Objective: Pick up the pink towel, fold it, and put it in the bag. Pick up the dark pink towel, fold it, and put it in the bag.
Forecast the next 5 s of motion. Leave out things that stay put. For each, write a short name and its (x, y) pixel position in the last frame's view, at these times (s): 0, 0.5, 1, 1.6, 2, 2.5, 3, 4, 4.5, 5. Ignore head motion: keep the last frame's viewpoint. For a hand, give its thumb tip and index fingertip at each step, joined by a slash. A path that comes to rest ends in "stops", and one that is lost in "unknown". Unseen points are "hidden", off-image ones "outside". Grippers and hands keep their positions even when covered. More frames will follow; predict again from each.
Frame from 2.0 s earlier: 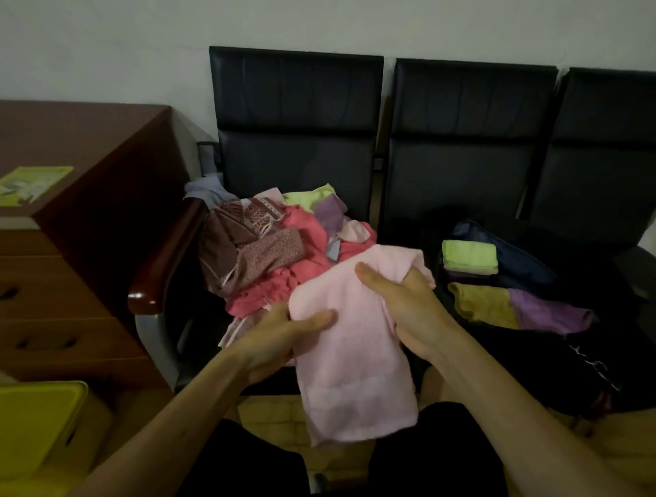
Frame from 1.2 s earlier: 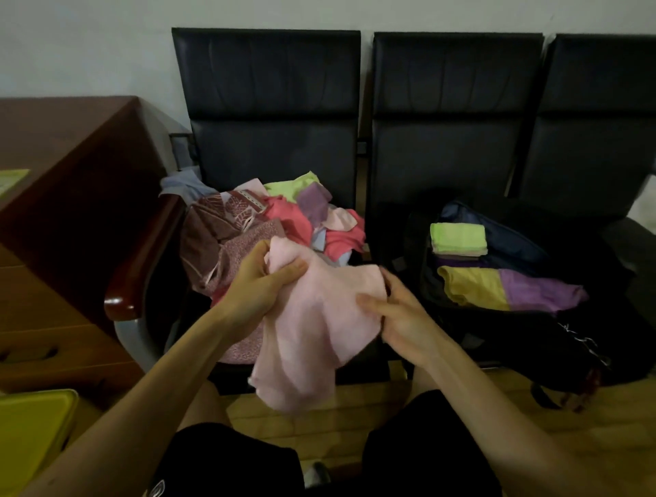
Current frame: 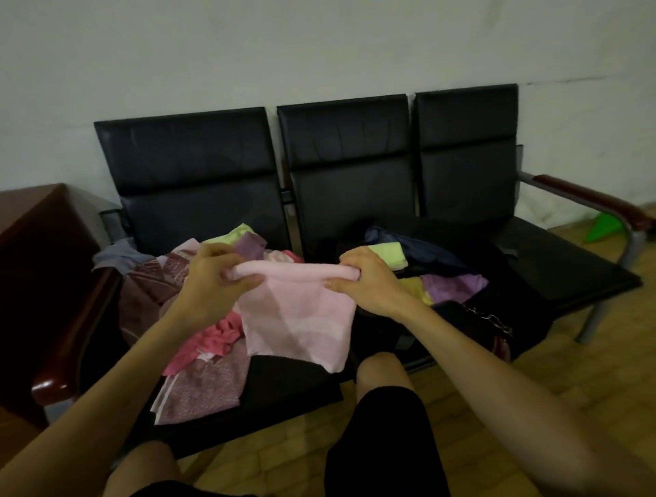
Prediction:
light pink towel: (297, 310) (348, 320) (419, 285) (407, 292) (404, 292) (399, 289) stops
dark pink leaf-patterned towel: (205, 381) (205, 381) (205, 381) (205, 381) (205, 381) (205, 381) (219, 387) (230, 365) (218, 295) (232, 232)
left hand: (257, 280)/(257, 270) (311, 260)/(322, 270) (404, 288)/(394, 279) (394, 299)/(381, 285) (389, 300)/(374, 285) (272, 295)/(273, 290) (230, 405)/(229, 402) (191, 326)/(193, 329) (164, 145)/(178, 155) outside/(74, 18)
right hand: (324, 283)/(337, 291) (355, 282)/(353, 276) (418, 261)/(417, 265) (413, 284)/(420, 278) (413, 289)/(426, 282) (303, 300)/(303, 290) (227, 402)/(233, 399) (196, 340)/(196, 340) (167, 169)/(171, 178) (216, 179)/(241, 166)

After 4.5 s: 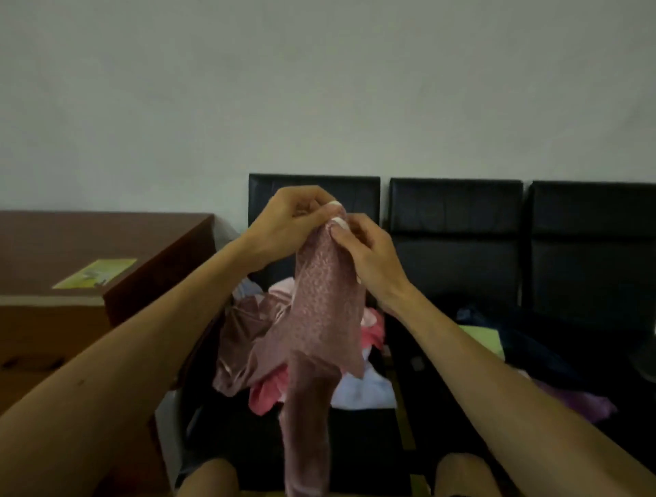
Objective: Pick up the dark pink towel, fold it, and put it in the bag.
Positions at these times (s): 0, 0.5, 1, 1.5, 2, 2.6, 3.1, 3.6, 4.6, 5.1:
dark pink leaf-patterned towel: (320, 333) (355, 282) (417, 255) (370, 200) (307, 357) (334, 400) (337, 414) outside (340, 481) (338, 394)
left hand: (335, 204)/(341, 213) (324, 106)/(328, 125) outside outside (327, 209)/(317, 193) (224, 321)/(225, 320) (249, 307)/(252, 315) (335, 445)/(347, 448) (335, 385)/(348, 377) (331, 290)/(351, 295)
right hand: (331, 222)/(328, 228) (394, 242)/(404, 233) (415, 16)/(412, 29) outside (384, 141)/(406, 177) (426, 262)/(446, 291) (411, 323)/(403, 340) (350, 445)/(361, 493) (374, 371)/(331, 387) (357, 320)/(357, 306)

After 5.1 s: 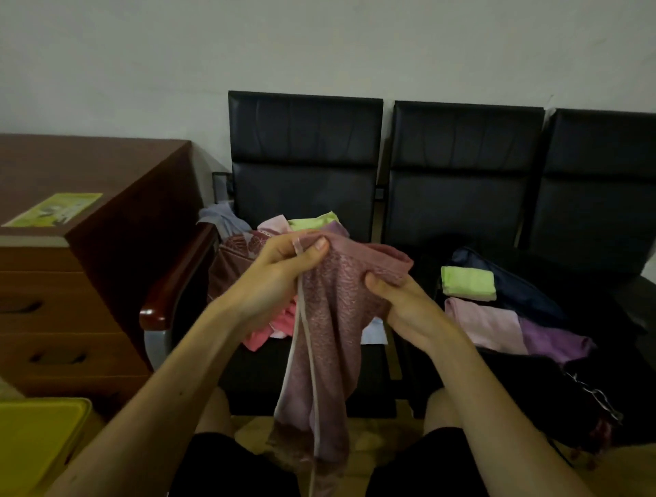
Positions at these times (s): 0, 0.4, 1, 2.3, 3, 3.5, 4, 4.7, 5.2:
dark pink leaf-patterned towel: (330, 343) (334, 311) (349, 321) (349, 345) (330, 347) (343, 326) (331, 305) (333, 312) (337, 307)
left hand: (325, 241)/(348, 247) (290, 217)/(314, 220) (333, 285)/(341, 274) (322, 322)/(344, 325) (305, 287)/(307, 304) (319, 266)/(317, 275) (315, 268)/(323, 248) (314, 262)/(302, 263) (308, 258)/(301, 259)
right hand: (354, 274)/(354, 256) (361, 217)/(351, 231) (383, 224)/(370, 236) (365, 285)/(346, 288) (366, 311)/(359, 309) (358, 255)/(384, 247) (361, 266)/(362, 236) (367, 260)/(370, 259) (370, 233)/(367, 254)

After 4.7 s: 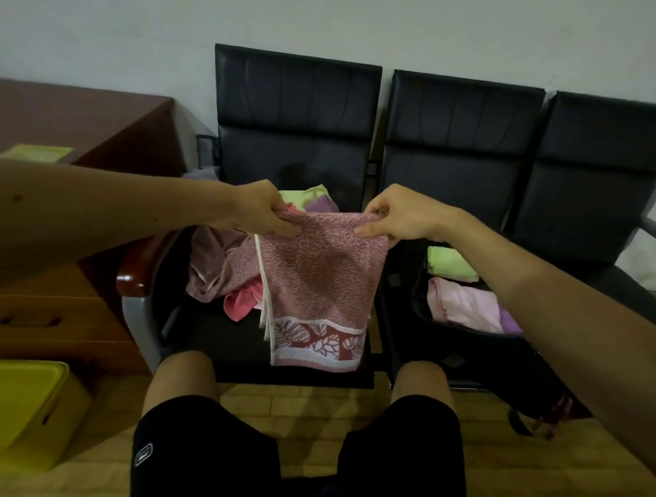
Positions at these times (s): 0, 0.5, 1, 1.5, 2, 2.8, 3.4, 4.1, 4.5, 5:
dark pink leaf-patterned towel: (318, 285) (321, 278) (331, 251) (328, 268) (323, 293) (338, 291) (348, 296) (397, 288) (456, 279) (488, 279)
left hand: (301, 233)/(289, 234) (295, 228)/(287, 230) (319, 176)/(333, 188) (285, 188)/(300, 204) (295, 268)/(303, 263) (307, 262)/(305, 252) (318, 279)/(316, 266) (368, 233)/(367, 237) (399, 242)/(417, 268) (461, 287)/(434, 246)
right hand: (355, 233)/(359, 233) (361, 205)/(356, 228) (368, 273)/(350, 260) (348, 253)/(341, 231) (373, 226)/(350, 233) (360, 291)/(367, 257) (372, 283)/(382, 286) (420, 289)/(409, 289) (455, 273)/(445, 268) (486, 278)/(491, 272)

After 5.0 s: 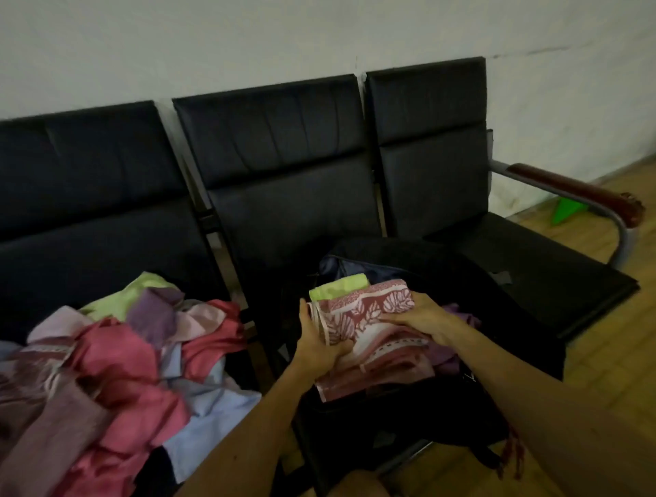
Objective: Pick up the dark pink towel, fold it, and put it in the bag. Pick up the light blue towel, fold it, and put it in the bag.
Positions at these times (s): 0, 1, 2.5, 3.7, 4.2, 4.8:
dark pink leaf-patterned towel: (371, 338) (335, 387) stops
light blue towel: (210, 422) (210, 422) (157, 451) outside hidden outside
left hand: (353, 345)/(306, 300) (289, 324)/(286, 329) (174, 370)/(179, 352) unknown
right hand: (375, 320)/(380, 304) (318, 312)/(319, 300) (177, 365)/(182, 348) unknown

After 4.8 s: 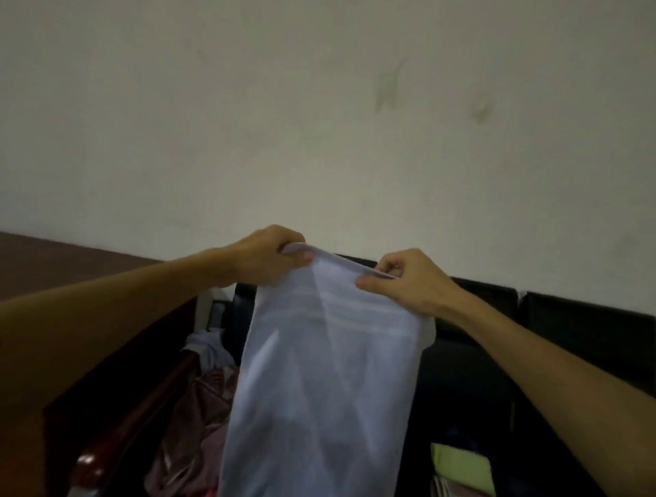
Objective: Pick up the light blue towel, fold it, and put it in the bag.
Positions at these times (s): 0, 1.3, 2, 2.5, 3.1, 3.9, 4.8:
light blue towel: (323, 379) (320, 458) outside outside outside outside outside
left hand: (310, 254)/(291, 265) (251, 318)/(253, 331) outside outside outside/(310, 492) (276, 464)/(266, 490) (285, 425)/(302, 435)
right hand: (353, 278)/(372, 286) (418, 349)/(411, 352) outside outside (328, 492)/outside (345, 492)/(361, 481) (373, 479)/(371, 458)

